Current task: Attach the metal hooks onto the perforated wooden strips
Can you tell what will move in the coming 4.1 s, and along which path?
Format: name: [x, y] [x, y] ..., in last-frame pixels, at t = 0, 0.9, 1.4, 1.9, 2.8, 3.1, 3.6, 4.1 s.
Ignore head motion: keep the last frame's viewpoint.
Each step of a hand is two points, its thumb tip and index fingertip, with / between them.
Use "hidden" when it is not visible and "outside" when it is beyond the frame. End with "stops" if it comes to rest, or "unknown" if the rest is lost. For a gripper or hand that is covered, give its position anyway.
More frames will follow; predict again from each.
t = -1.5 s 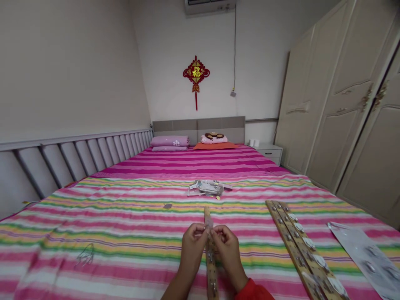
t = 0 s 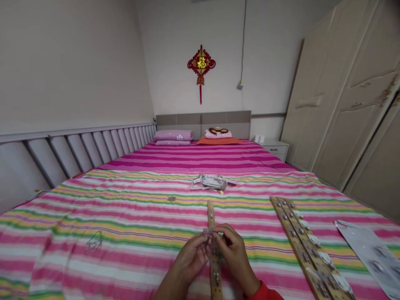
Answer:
metal hook with clear adhesive pad: [208, 232] [210, 203] [210, 201] [210, 202] stops
left hand: [210, 237]/[208, 234] [209, 204]/[207, 205] [208, 202]/[207, 202] unknown
right hand: [214, 233]/[211, 233] [214, 203]/[216, 202] [213, 200]/[214, 200] [213, 202]/[214, 202] [214, 204]/[210, 202] [214, 205]/[210, 201] [214, 204]/[211, 202] [222, 216]/[224, 221]

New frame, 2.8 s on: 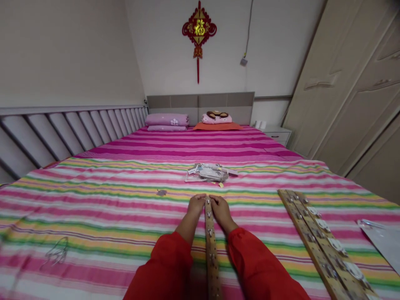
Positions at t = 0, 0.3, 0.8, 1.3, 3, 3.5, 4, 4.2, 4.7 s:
left hand: [207, 199]/[207, 196] [208, 199]/[208, 196] [203, 197]/[201, 192] [200, 213]/[197, 210] unknown
right hand: [212, 199]/[207, 196] [212, 200]/[207, 195] [212, 199]/[209, 196] [222, 216]/[224, 222] unknown

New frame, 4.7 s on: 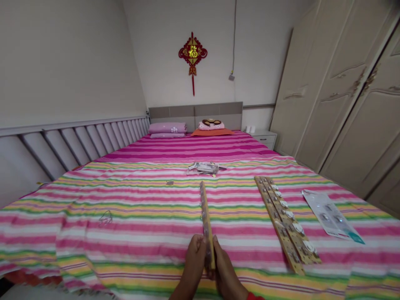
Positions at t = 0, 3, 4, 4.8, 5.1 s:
perforated wooden strip: [206, 220] hidden hidden hidden [220, 213]
left hand: [207, 236]/[206, 243] [168, 199]/[164, 207] unknown

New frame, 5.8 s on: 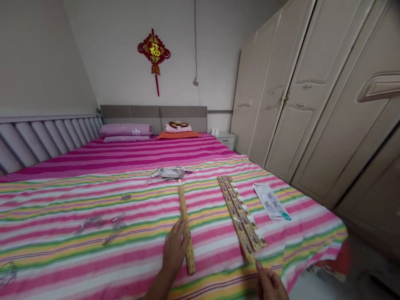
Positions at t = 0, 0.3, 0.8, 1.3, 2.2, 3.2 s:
perforated wooden strip: [232, 212] [233, 215] [227, 222] [224, 222] [169, 211] [147, 210]
left hand: [187, 232]/[186, 220] [185, 231]/[185, 223] [234, 270]/[230, 260] [227, 260]/[229, 258] [159, 222]/[157, 233] unknown
right hand: [252, 261]/[254, 271] [248, 254]/[245, 255] [239, 264]/[230, 266] [233, 252]/[218, 256] [173, 252]/[173, 245] [146, 236]/[147, 239]

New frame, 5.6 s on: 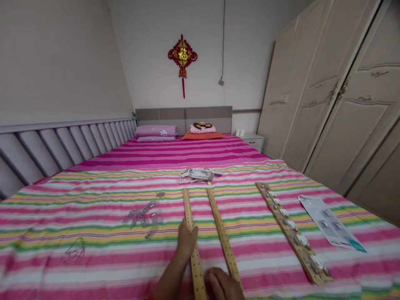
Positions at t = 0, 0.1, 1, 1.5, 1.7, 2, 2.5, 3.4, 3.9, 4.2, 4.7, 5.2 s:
perforated wooden strip: [221, 229] [220, 228] [196, 228] stops
perforated wooden strip: [283, 224] [283, 224] [283, 224] [283, 221] [284, 223] [284, 222] [279, 236] [280, 238] [285, 240] [285, 240] [280, 238] [284, 237]
white oval adhesive hook: hidden hidden hidden hidden hidden hidden [307, 299] [304, 298] outside outside [194, 270] hidden
left hand: [197, 226]/[194, 222] [195, 226]/[193, 222] [198, 228]/[189, 218] [199, 228]/[189, 218] [199, 228]/[189, 217] [199, 227]/[189, 217] [199, 228]/[190, 218] outside outside outside [195, 260]/[194, 245] [138, 219]/[137, 219]

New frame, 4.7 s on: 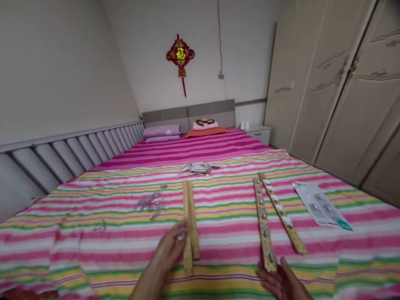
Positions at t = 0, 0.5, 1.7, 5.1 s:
perforated wooden strip: [262, 217] [264, 215] [192, 192] hidden
white oval adhesive hook: [181, 237] hidden [142, 216] [142, 216]
left hand: [187, 233]/[186, 222] [144, 205]/[144, 205] [186, 204]/[188, 212] [130, 209]/[133, 216]
right hand: [276, 256]/[268, 262] [272, 237]/[258, 239] [199, 212]/[195, 222] unknown

